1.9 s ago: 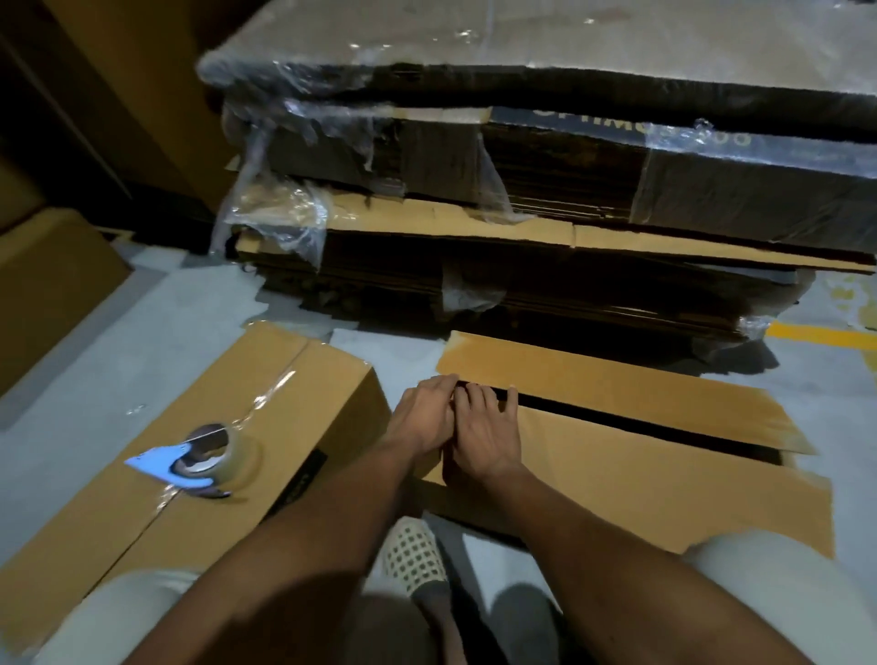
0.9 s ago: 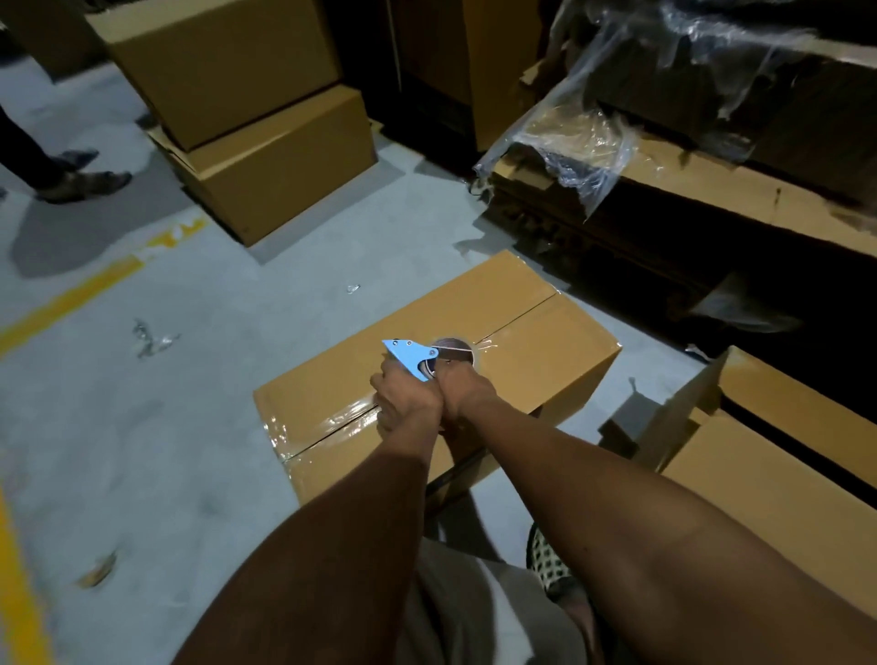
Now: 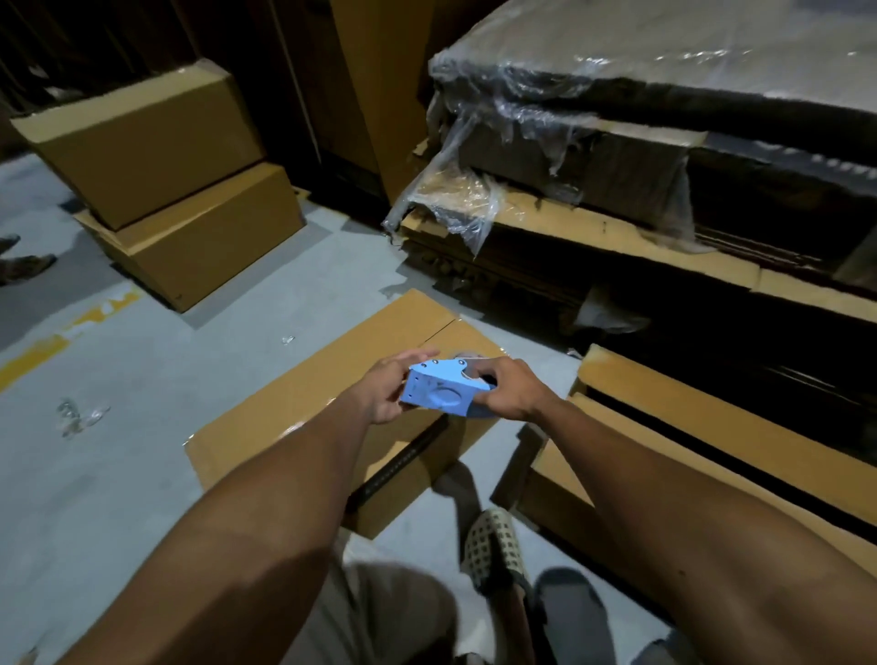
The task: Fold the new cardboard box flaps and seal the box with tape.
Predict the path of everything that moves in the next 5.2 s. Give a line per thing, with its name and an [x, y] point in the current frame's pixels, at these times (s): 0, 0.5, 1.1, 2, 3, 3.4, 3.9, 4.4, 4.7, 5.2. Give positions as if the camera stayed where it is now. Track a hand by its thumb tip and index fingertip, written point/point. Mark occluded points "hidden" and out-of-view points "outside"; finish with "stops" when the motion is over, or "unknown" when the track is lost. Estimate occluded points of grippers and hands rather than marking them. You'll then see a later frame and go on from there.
blue tape dispenser: [448, 385] [633, 409] [684, 416] [672, 431] [686, 446] [674, 432] [664, 430] [688, 433] [678, 409] [675, 406]
left hand: [426, 357]/[443, 357] [586, 382]/[601, 377] [660, 383]/[672, 376] [643, 394]/[652, 394] [619, 385]/[630, 391] [628, 404]/[638, 406] [607, 392]/[612, 398] [587, 377]/[593, 382] [578, 364]/[581, 363] [608, 382]/[594, 359]
right hand: [476, 396]/[469, 388] [662, 432]/[665, 432] [711, 441]/[712, 442] [694, 450]/[693, 446] [682, 434]/[694, 458] [677, 423]/[691, 446] [662, 424]/[675, 442] [685, 422]/[697, 439] [672, 399]/[684, 415] [670, 395]/[681, 407]

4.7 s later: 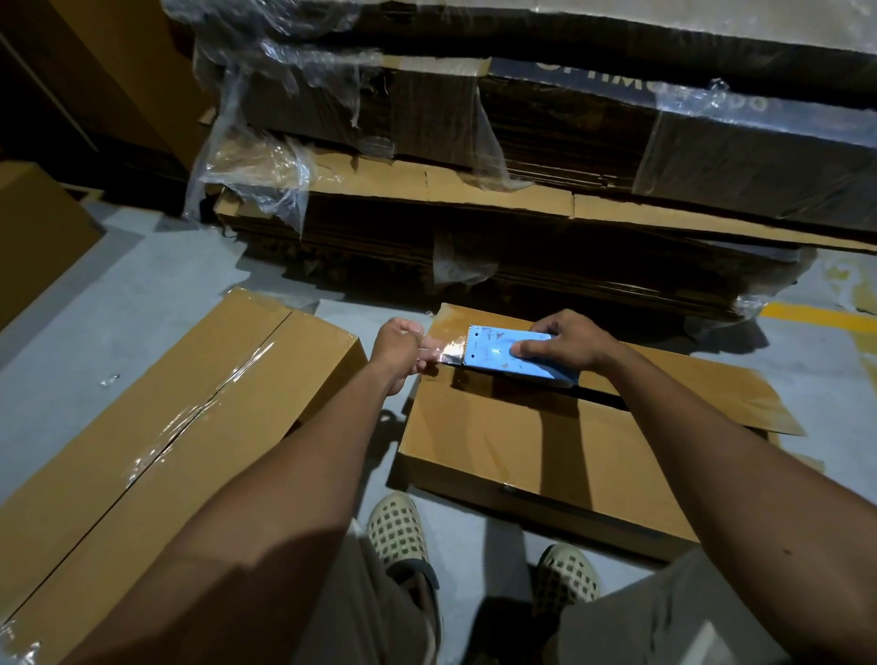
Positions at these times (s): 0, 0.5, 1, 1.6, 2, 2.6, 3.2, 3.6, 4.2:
blue tape dispenser: [518, 355] [516, 353] [509, 343] [486, 367] [478, 370] [472, 369] [474, 369] [473, 371] [565, 385]
left hand: [419, 332]/[423, 330] [453, 343]/[438, 322] [443, 339]/[431, 327] [429, 354]/[418, 341] [425, 359]/[414, 349] [419, 358]/[407, 378] [424, 359]/[423, 360] [432, 360]/[423, 361] [434, 360]/[424, 361]
right hand: [510, 347]/[526, 359] [509, 342]/[524, 351] [499, 328]/[516, 341] [476, 351]/[502, 353] [470, 355]/[498, 347] [466, 354]/[494, 344] [468, 354]/[494, 347] [456, 362]/[494, 353] [544, 379]/[578, 364]

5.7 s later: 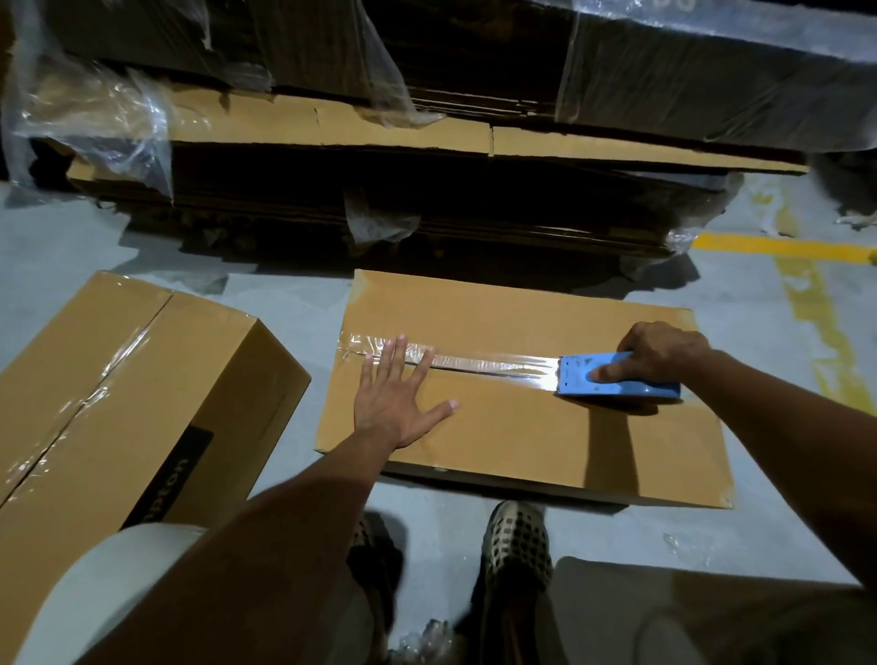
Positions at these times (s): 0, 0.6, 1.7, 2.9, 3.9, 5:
brown cardboard box: [521, 388] [498, 387] [493, 388] [479, 386] [461, 388] [482, 388]
blue tape dispenser: [614, 377] [605, 380] [688, 396] [781, 412] [837, 438] [802, 522]
left hand: [456, 399]/[429, 342] [588, 429]/[547, 364] [654, 443]/[615, 371] [670, 455]/[626, 376] [703, 413]/[690, 377] [683, 463]/[685, 452]
right hand: [582, 372]/[618, 353] [579, 366]/[617, 350] [660, 380]/[700, 355] [751, 407]/[797, 392] [802, 414]/[852, 430] [766, 493]/[799, 515]

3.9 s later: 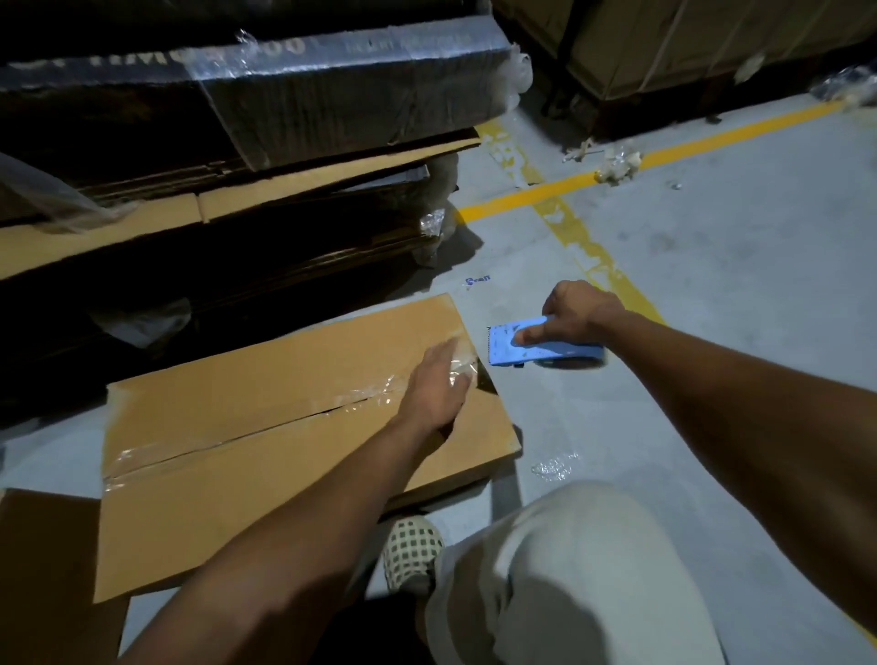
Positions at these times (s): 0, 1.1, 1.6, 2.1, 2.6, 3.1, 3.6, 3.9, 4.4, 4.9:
brown cardboard box: [302, 439] [318, 429] [318, 429] [318, 429] [318, 429] [318, 429] [318, 429] [318, 429] [318, 429] [307, 422]
blue tape dispenser: [543, 343] [486, 431] [471, 429] [504, 416] [559, 406] [494, 366] [486, 369] [485, 369] [488, 365] [503, 372]
left hand: [465, 367]/[453, 341] [407, 428]/[417, 416] [406, 436]/[416, 418] [427, 381]/[435, 378] [460, 304]/[460, 307] [451, 282]/[446, 286] [448, 294]/[442, 289] [448, 288]/[450, 281] [469, 312]/[451, 313] [469, 315]/[460, 303]
right hand: [512, 337]/[552, 332] [449, 424]/[489, 426] [438, 423]/[472, 425] [483, 396]/[513, 411] [535, 405]/[555, 411] [469, 358]/[499, 364] [463, 352]/[493, 355] [461, 350]/[492, 352] [471, 344]/[504, 332] [488, 366]/[517, 368]

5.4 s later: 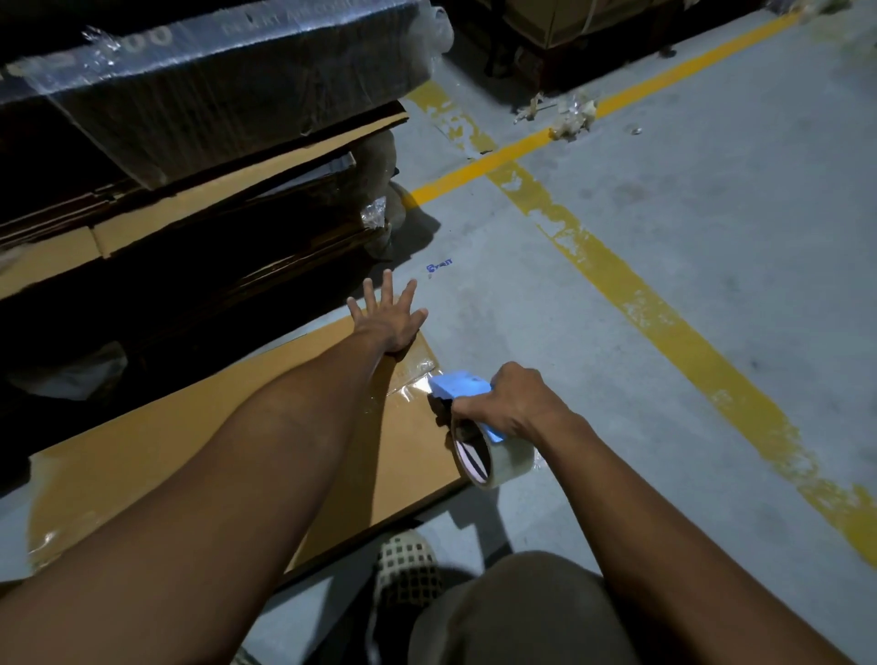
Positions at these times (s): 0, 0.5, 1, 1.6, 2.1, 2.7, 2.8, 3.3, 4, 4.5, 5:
brown cardboard box: [267, 452] [253, 461] [264, 453] [257, 465] [264, 460] [260, 462] [262, 462] [263, 459] [263, 458] [257, 453] [384, 397]
blue tape dispenser: [477, 418] [506, 443] [518, 462] [536, 496] [529, 512] [542, 531] [543, 537] [518, 510] [507, 516] [520, 500] [406, 457]
left hand: [422, 310]/[409, 282] [433, 323]/[408, 291] [468, 404]/[478, 393] [460, 398]/[470, 396] [503, 440]/[483, 418] [496, 460]/[498, 460] [495, 460]/[498, 460] [495, 459]/[495, 460] [483, 479]/[489, 481] [485, 462]/[498, 440] [354, 391]/[389, 423]
right hand: [453, 408]/[488, 403] [493, 447]/[521, 443] [498, 463]/[525, 453] [523, 519]/[548, 516] [515, 536]/[529, 517] [537, 571]/[544, 549] [540, 577]/[548, 568] [520, 521]/[543, 504] [519, 529]/[524, 523] [535, 514]/[547, 501] [391, 531]/[425, 462]

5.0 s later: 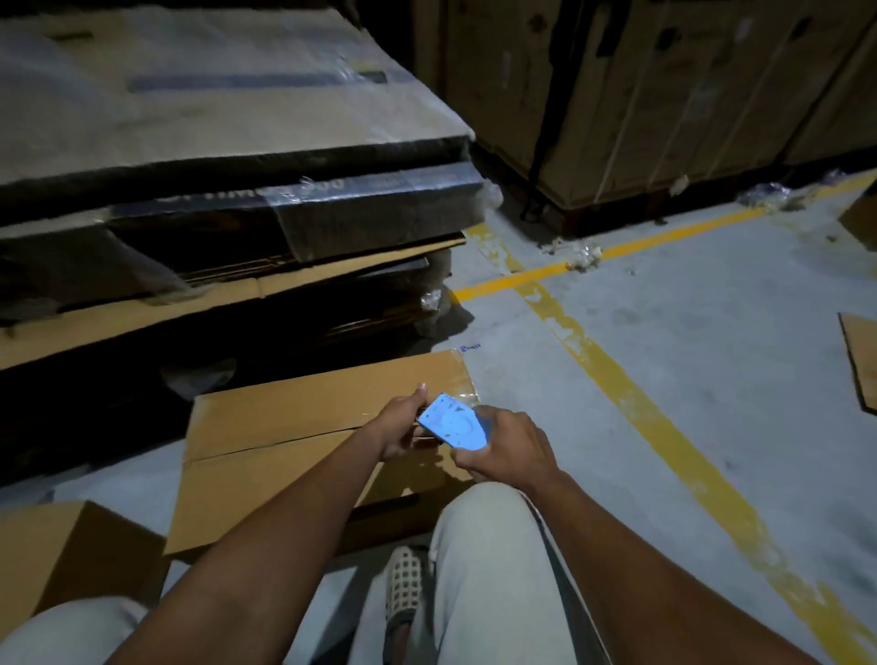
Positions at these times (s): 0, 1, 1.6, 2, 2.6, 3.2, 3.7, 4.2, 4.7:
brown cardboard box: [329, 446] [329, 446] [329, 446] [329, 446] [329, 446] [329, 446] [329, 446] [389, 416] [381, 420]
blue tape dispenser: [458, 426] [229, 508] [297, 504] [262, 441] [273, 458] [272, 463] [265, 468] [264, 470] [275, 504]
left hand: [429, 388]/[446, 413] [204, 510]/[205, 503] [260, 517]/[274, 512] [228, 421]/[234, 424] [252, 410]/[259, 411] [262, 412]/[253, 403] [256, 415]/[258, 404] [289, 430]/[269, 416] [293, 427]/[264, 413]
right hand: [451, 452]/[472, 426] [230, 528]/[235, 482] [296, 525]/[303, 483] [255, 460]/[286, 431] [258, 469]/[292, 448] [256, 475]/[289, 454] [247, 484]/[284, 460] [241, 483]/[274, 471] [253, 523]/[288, 508]

